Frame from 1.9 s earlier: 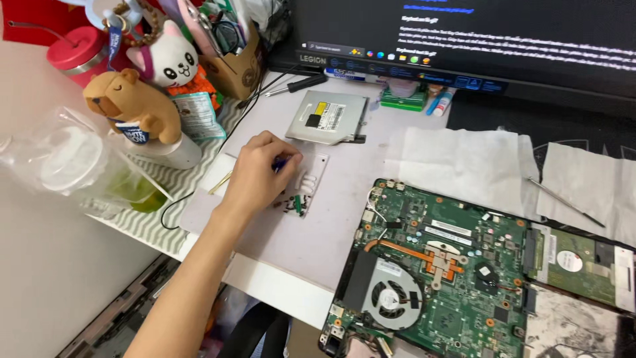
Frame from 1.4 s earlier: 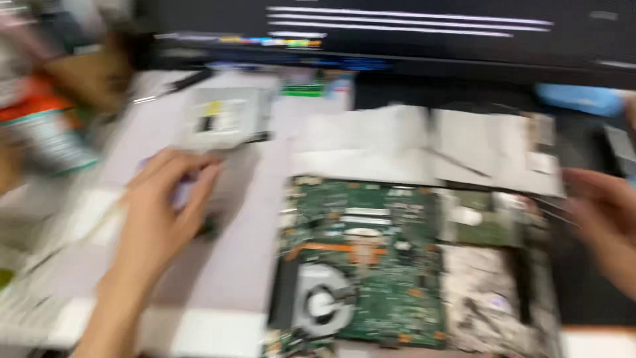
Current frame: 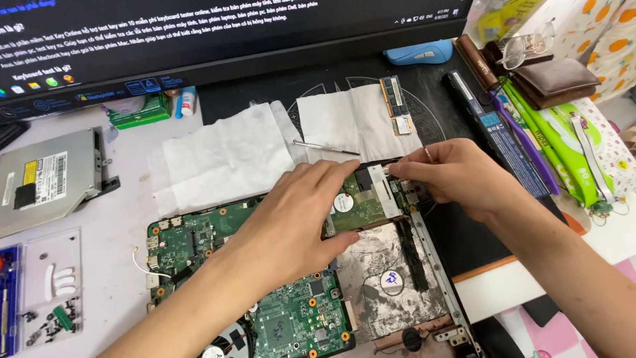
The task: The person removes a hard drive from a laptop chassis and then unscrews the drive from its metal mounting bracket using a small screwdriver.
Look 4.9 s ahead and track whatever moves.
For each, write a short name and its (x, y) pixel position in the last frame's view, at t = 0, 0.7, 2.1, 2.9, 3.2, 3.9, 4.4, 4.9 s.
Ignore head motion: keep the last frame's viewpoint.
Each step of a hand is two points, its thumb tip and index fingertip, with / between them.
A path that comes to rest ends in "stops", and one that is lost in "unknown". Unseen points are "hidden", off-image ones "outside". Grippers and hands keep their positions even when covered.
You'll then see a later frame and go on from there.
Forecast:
2.5-inch hard drive in metal bracket: (358, 201) (362, 200) (361, 198) (367, 186) (356, 205) (248, 317) (263, 331) (272, 341)
thin silver precision screwdriver: (427, 154) (417, 154) (425, 156) (442, 145) (447, 151) (376, 232) (395, 256) (402, 253)
left hand: (355, 238)/(355, 160) (358, 234)/(355, 146) (332, 248)/(312, 138) (339, 247)/(319, 144) (327, 268)/(301, 166) outside outside outside
right hand: (389, 168)/(399, 179) (391, 164)/(398, 179) (395, 164)/(399, 173) (416, 152)/(419, 163) (413, 159)/(424, 176) (344, 260)/(325, 256) (361, 290)/(339, 275) (369, 286)/(347, 270)

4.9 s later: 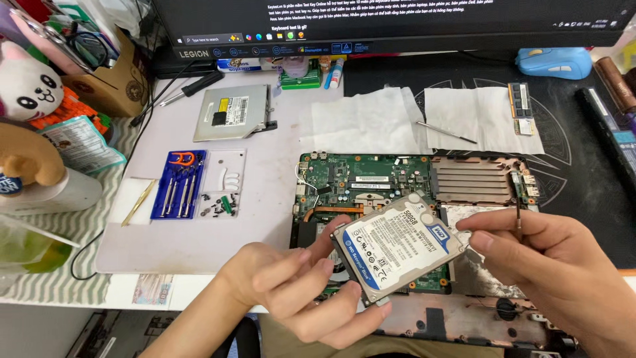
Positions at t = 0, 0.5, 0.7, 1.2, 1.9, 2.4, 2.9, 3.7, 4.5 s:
2.5-inch hard drive in metal bracket: (397, 245) (397, 246) (396, 245) (396, 235) (379, 213) (374, 218) (396, 251) (407, 288) (427, 293)
thin silver precision screwdriver: (518, 218) (516, 218) (515, 217) (513, 204) (457, 159) (450, 168) (450, 179) (387, 164) (412, 130)
left hand: (330, 221)/(381, 304) (332, 229)/(385, 304) (330, 226)/(383, 304) (352, 270)/(382, 288) (359, 264)/(338, 180) (359, 268)/(337, 187) (399, 293)/(375, 197) (351, 232)/(428, 244) (408, 279)/(417, 238)
right hand: (478, 240)/(456, 226) (477, 241)/(456, 228) (476, 242)/(456, 227) (474, 228)/(454, 222) (430, 174)/(451, 194) (426, 183)/(449, 201) (428, 196)/(442, 217) (383, 196)/(396, 214) (399, 234)/(396, 247)

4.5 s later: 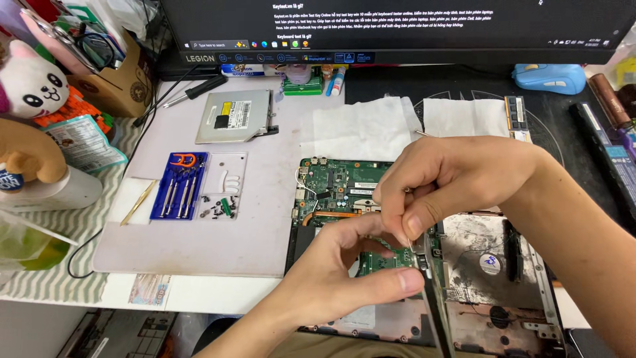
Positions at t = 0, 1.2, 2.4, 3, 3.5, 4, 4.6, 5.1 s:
2.5-inch hard drive in metal bracket: (431, 288) (270, 220) (148, 280) (144, 278) (162, 286) (267, 200) (373, 114) (367, 124)
thin silver precision screwdriver: (419, 133) hidden (316, 139) (268, 171) (278, 167) stops
silver precision screwdriver with dark tip: (445, 141) (445, 141) (445, 141) (445, 141) (445, 141) (445, 141) (428, 140) (423, 141)
left hand: (413, 275)/(421, 237) (220, 204)/(266, 172) (97, 273)/(159, 230) (96, 272)/(159, 228) (135, 267)/(178, 237) unknown
right hand: (406, 230)/(402, 244) (443, 195)/(424, 202) (321, 144)/(321, 143) (271, 164)/(268, 170) (350, 143)/(346, 140) (517, 166)/(503, 164) (453, 132)/(450, 136) (434, 138)/(438, 136)

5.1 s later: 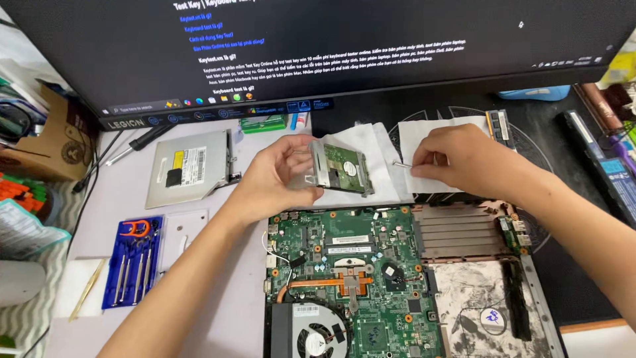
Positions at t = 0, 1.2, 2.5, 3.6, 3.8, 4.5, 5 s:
silver precision screwdriver with dark tip: (405, 165) (374, 166) hidden hidden hidden (367, 157) (377, 145)
left hand: (318, 194)/(316, 143) (340, 205)/(340, 148) (347, 201)/(351, 158) (349, 202)/(349, 159) (347, 201)/(348, 158) (351, 200)/(351, 147) (346, 174)/(341, 171)
right hand: (417, 173)/(421, 169) (364, 179)/(360, 171) (382, 180)/(373, 189) (368, 176)/(375, 180) (359, 175)/(376, 175) (367, 154)/(374, 151) (368, 150)/(374, 145)

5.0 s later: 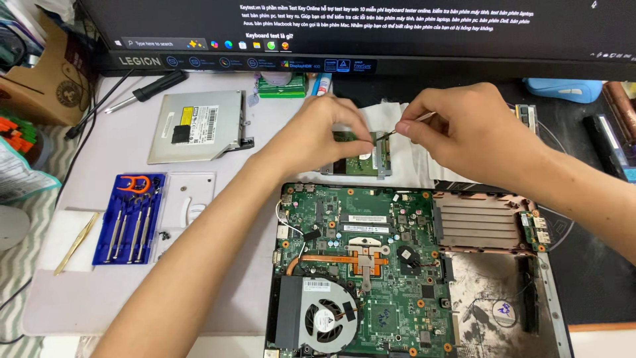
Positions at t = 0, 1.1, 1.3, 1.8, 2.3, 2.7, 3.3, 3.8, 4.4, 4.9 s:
silver precision screwdriver with dark tip: (402, 127) (383, 127) (387, 126) (382, 131) (379, 132) (381, 137) (385, 135) (386, 135) hidden hidden
left hand: (374, 152)/(370, 148) (177, 195)/(186, 182) (178, 191)/(186, 176) (276, 157)/(284, 142) (374, 185)/(370, 135) (366, 189)/(372, 142) stops
right hand: (402, 128)/(407, 124) (388, 123)/(398, 117) (386, 122)/(424, 117) (384, 124)/(407, 124) (396, 123)/(392, 129) (402, 128)/(415, 137) (394, 133)/(401, 136) (403, 126)/(414, 133) (415, 134)/(402, 140) (398, 136)/(404, 141)

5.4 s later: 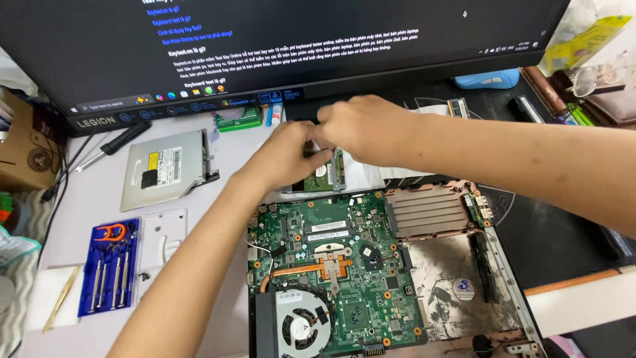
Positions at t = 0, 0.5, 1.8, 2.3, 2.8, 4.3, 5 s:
2.5-inch hard drive in metal bracket: (317, 175) (317, 175) (317, 175) (317, 175) (317, 175) (305, 173) (310, 162)
silver precision screwdriver with dark tip: hidden hidden hidden hidden (525, 254) (289, 155) (316, 137)
open laptop chassis with green motherboard: (386, 280) (386, 280) (386, 280) (386, 280) (377, 283) (458, 274) (458, 274)
left hand: (329, 158)/(330, 150) (332, 156)/(320, 152) (183, 212)/(182, 211) (148, 266)/(160, 246) (216, 305)/(228, 287) (249, 202)/(239, 172) (258, 189)/(239, 164)

